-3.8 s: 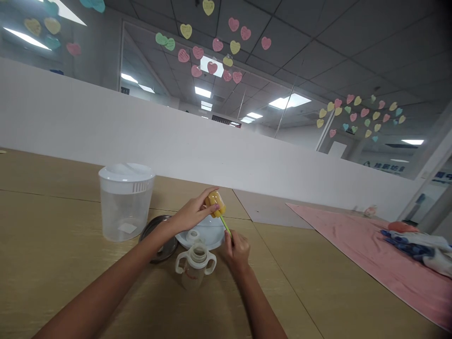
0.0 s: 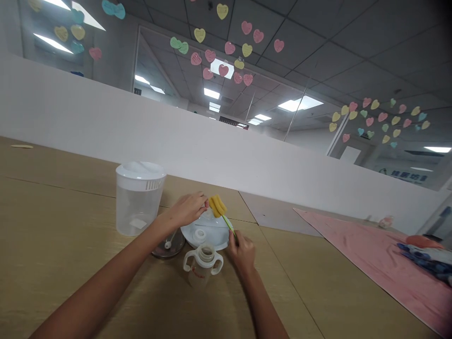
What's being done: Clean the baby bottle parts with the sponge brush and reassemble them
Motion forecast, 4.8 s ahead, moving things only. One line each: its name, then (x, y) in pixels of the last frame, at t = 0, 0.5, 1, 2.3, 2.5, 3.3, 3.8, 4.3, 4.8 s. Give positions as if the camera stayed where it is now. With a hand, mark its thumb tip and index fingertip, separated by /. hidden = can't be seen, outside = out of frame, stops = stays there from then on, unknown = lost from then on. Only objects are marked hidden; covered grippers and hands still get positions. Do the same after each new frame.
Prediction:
clear silicone nipple: (208, 203) (211, 205) (213, 208) (212, 203) (209, 202) (181, 223) (164, 236) stops

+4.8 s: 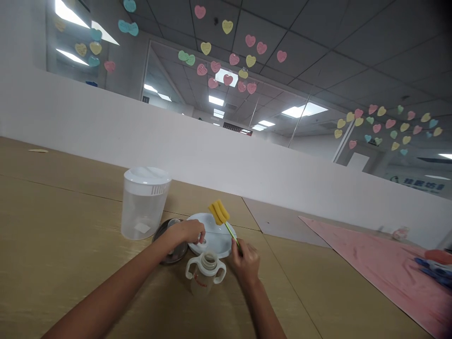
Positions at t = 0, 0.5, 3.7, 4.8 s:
yellow sponge brush with green handle: (224, 221) (228, 220) (273, 225) (245, 220)
white bottle collar ring: (202, 239) (209, 211) (210, 203) (201, 206)
left hand: (194, 239)/(200, 243) (204, 209)/(203, 216) (210, 204)/(205, 208) (203, 211)/(208, 193)
right hand: (235, 241)/(233, 244) (237, 240)/(235, 244) (269, 244)/(264, 244) (244, 234)/(241, 231)

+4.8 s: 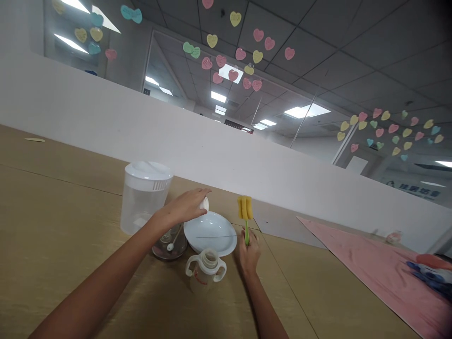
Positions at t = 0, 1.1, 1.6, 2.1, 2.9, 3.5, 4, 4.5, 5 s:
yellow sponge brush with green handle: (246, 219) (232, 225) (232, 224) (231, 225) (250, 219) (243, 220) (232, 223) (227, 224) (227, 224)
baby bottle with white handles: (205, 271) (205, 271) (205, 271) (205, 271) (221, 258) (207, 202) (204, 201) stops
white bottle collar ring: (204, 204) hidden (168, 236) stops
right hand: (244, 233)/(241, 230) (242, 237)/(238, 237) (241, 237)/(238, 238) (242, 237)/(238, 239) (249, 232)/(245, 242) (241, 232)/(239, 242) (237, 234)/(239, 246) (238, 234)/(241, 244) (238, 231)/(241, 242)

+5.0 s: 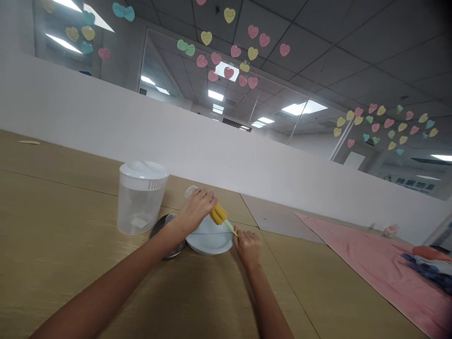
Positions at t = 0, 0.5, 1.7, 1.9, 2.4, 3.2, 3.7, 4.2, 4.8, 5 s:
yellow sponge brush with green handle: (224, 221) (223, 222) (221, 224) (221, 224) (220, 223) (222, 233) (216, 229) (215, 226) (218, 226) (239, 215)
baby bottle with white handles: (199, 200) (199, 202) (201, 207) (201, 208) (202, 208) (206, 227) (201, 224) (197, 217) (191, 210) (183, 200)
left hand: (202, 206)/(213, 205) (203, 208)/(212, 208) (204, 214)/(215, 216) (205, 214)/(216, 217) (205, 215)/(215, 218) (209, 238)/(218, 228) (204, 233)/(215, 220) (199, 227)/(209, 213) (194, 220)/(205, 207) (189, 208)/(198, 197)
right hand: (236, 228)/(238, 239) (234, 227)/(239, 240) (231, 229)/(236, 239) (231, 229)/(236, 239) (231, 229)/(236, 239) (225, 231)/(232, 242) (226, 231)/(234, 243) (227, 230)/(234, 242) (230, 230)/(237, 242) (245, 227)/(245, 236)

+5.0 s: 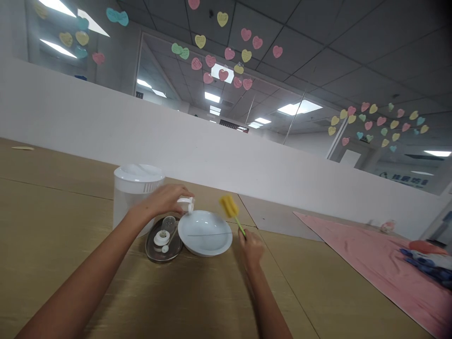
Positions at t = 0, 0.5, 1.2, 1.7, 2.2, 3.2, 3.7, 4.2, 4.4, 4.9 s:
yellow sponge brush with green handle: (234, 216) (231, 228) (223, 217) stops
baby bottle with white handles: (179, 202) (204, 202) (211, 214) (209, 213) (218, 258) (214, 271) stops
clear silicone nipple: hidden hidden hidden hidden hidden hidden hidden (167, 227) (167, 221) (198, 203)
thin wire straw brush: (209, 234) (209, 234) (209, 234) (214, 231) (214, 230) (215, 228) (215, 228) (219, 228) stops
left hand: (185, 210)/(194, 199) (205, 210)/(209, 187) (216, 196)/(219, 190) (216, 208)/(215, 187) (215, 269)/(232, 243) (175, 234)/(174, 234) (180, 231)/(182, 230) (172, 226)/(170, 230) (169, 223)/(165, 227) (192, 213)/(194, 215)
right hand: (242, 227)/(242, 237) (236, 239)/(237, 244) (236, 226)/(232, 236) (234, 227)/(237, 239) (237, 224)/(238, 235) (235, 225)/(236, 236) (235, 226)/(235, 237) (237, 225)/(236, 235) stops

